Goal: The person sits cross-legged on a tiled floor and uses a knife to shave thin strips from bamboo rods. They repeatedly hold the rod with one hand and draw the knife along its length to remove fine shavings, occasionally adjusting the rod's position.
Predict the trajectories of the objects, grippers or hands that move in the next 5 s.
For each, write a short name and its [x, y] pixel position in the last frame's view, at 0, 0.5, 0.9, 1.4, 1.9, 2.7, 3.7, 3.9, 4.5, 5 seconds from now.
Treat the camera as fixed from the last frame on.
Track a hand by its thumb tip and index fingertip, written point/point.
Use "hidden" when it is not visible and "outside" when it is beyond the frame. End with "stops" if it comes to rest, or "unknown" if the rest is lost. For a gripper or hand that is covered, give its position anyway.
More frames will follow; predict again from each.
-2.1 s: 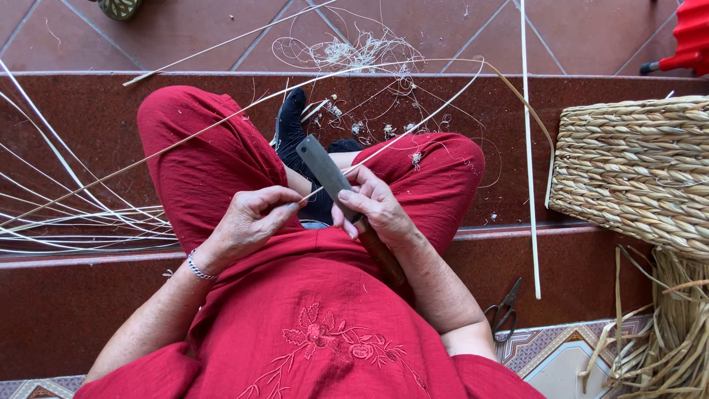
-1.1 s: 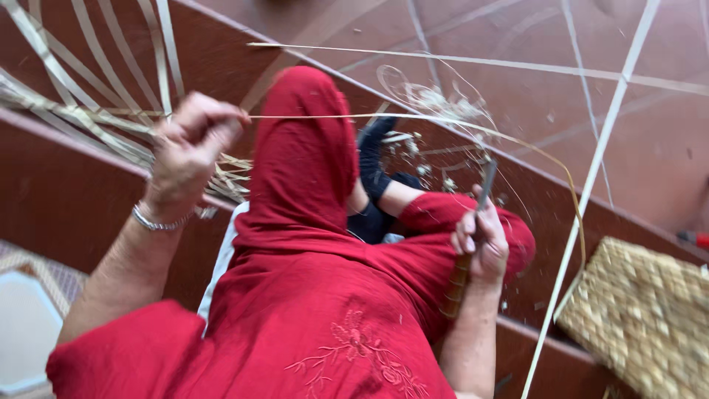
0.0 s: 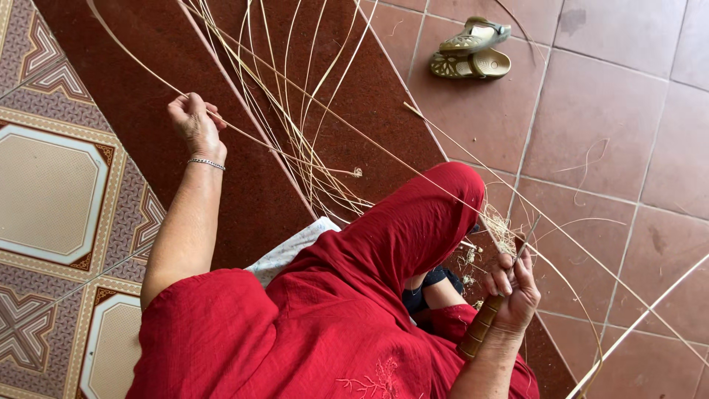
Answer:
knife with wooden handle: [495, 297] [573, 306] [529, 306] [485, 268] [497, 301] [505, 322] [491, 318] [491, 321] [489, 316] [510, 325]
thin shaved bamboo strip: [211, 114] [265, 123] hidden hidden hidden hidden hidden hidden hidden hidden
long bamboo strip: [404, 164] [404, 164] [326, 59] [391, 196] [392, 210] [391, 217] [384, 204] [384, 205] [376, 208] [375, 196]
left hand: [192, 90]/[193, 96] [255, 91]/[248, 93] [317, 102]/[306, 83] [440, 179]/[447, 192] [484, 250]/[489, 242] [435, 197]/[427, 195] [392, 151]/[385, 146] [410, 162]/[408, 154] [486, 267]/[488, 265] [455, 227]/[457, 225]
right hand: [525, 264]/[523, 240] [612, 286]/[618, 262] [577, 276]/[584, 248] [501, 257]/[505, 229] [512, 291]/[510, 269] [524, 314]/[528, 299] [510, 309]/[512, 298] [511, 312]/[513, 302] [506, 307]/[505, 296] [526, 320]/[529, 309]

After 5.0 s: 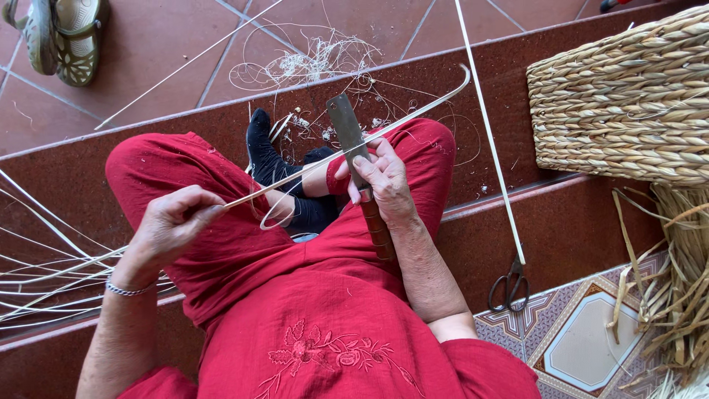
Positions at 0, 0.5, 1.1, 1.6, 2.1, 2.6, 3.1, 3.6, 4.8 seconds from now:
knife with wooden handle: [361, 177] [375, 172] [348, 186] [364, 184] [392, 176] [455, 159] [421, 194] [435, 153] [382, 187]
long bamboo strip: [271, 186] [266, 182] [296, 206] [320, 184] [345, 173] [348, 175] [360, 115] [361, 151] [315, 182]
left hand: [223, 212]/[223, 207] [160, 221]/[164, 215] [279, 209]/[281, 191] [286, 198]/[291, 207] [262, 207]/[272, 205] [246, 212]/[253, 217] [301, 169]/[305, 162] [239, 206]/[253, 209] [262, 209]/[264, 205]
right hand: [359, 159]/[356, 143] [375, 151]/[372, 143] [346, 168]/[341, 163] [365, 169]/[359, 162] [396, 160]/[386, 156] [463, 138]/[452, 118] [427, 176]/[411, 143] [443, 130]/[444, 98] [383, 162]/[376, 150]

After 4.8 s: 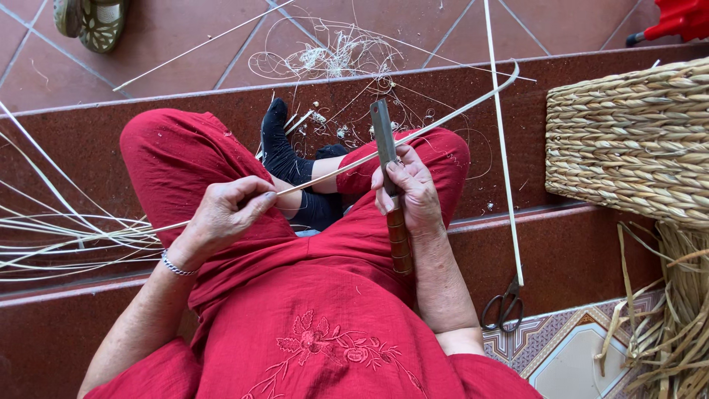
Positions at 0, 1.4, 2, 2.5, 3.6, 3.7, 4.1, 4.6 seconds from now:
knife with wooden handle: [392, 186] [430, 180] [474, 165] [541, 169] [424, 183] [390, 189] [358, 194] [361, 195]
long bamboo strip: [327, 175] [346, 137] [364, 131] [369, 152] [360, 120] [348, 133] [361, 150] [329, 161]
left hand: [271, 197]/[273, 193] [131, 181]/[121, 180] [163, 182]/[159, 175] [183, 194]/[181, 185] [228, 179]/[226, 173] [235, 181]/[235, 175] [231, 197]/[232, 190] [232, 196]/[230, 190]
right hand: [397, 162]/[390, 149] [438, 155]/[440, 119] [496, 138]/[497, 101] [580, 126]/[591, 101] [430, 163]/[418, 129] [391, 167]/[383, 133] [355, 176]/[356, 143] [355, 174]/[350, 147]

